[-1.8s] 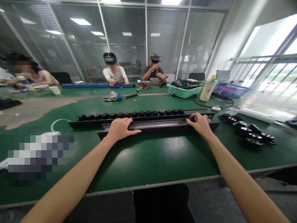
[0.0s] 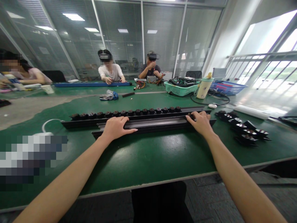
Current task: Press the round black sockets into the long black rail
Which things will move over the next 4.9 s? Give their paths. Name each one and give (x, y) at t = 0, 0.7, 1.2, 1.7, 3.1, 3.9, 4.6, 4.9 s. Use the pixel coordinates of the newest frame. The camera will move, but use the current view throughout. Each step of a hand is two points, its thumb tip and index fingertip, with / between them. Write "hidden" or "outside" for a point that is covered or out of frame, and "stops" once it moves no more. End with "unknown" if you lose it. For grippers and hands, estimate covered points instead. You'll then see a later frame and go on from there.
round black socket: (193, 116) (193, 116) (194, 116) (195, 116) (198, 117) (199, 117) stops
right hand: (187, 117)/(189, 116) (188, 116)/(190, 116) (189, 115)/(191, 116) (190, 115)/(192, 116) (195, 114)/(196, 116) (196, 114)/(197, 116) stops

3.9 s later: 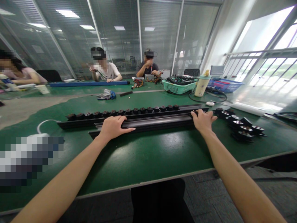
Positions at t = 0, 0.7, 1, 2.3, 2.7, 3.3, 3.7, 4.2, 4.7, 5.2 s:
round black socket: (196, 115) (198, 114) (198, 115) (199, 114) (199, 114) (200, 114) (200, 114) (201, 113) stops
right hand: (193, 112)/(195, 114) (195, 111)/(196, 114) (195, 112)/(196, 114) (197, 112)/(198, 114) (197, 112)/(198, 114) (198, 112)/(199, 114) (199, 112)/(200, 114) (199, 112)/(200, 114) stops

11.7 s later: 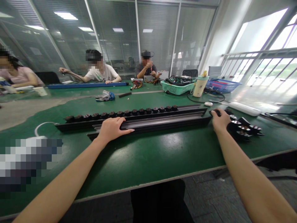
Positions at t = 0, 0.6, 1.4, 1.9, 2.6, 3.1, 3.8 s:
left hand: (134, 130)/(125, 122) (133, 130)/(125, 122) (132, 130)/(125, 123) (109, 116)/(112, 118) (110, 116)/(109, 124) stops

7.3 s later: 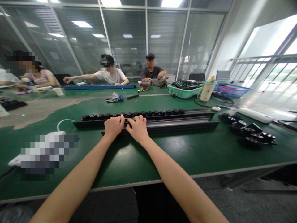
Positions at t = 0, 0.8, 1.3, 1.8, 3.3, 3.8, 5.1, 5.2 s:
round black socket: (129, 123) (130, 123) (131, 123) (131, 122) (134, 122) (135, 121) (138, 121) (138, 121)
right hand: (128, 124)/(128, 122) (128, 125)/(128, 122) (130, 124)/(128, 123) (130, 124)/(128, 123) (133, 124)/(131, 123) (134, 124)/(133, 124) (137, 122)/(136, 122) (137, 122)/(136, 122)

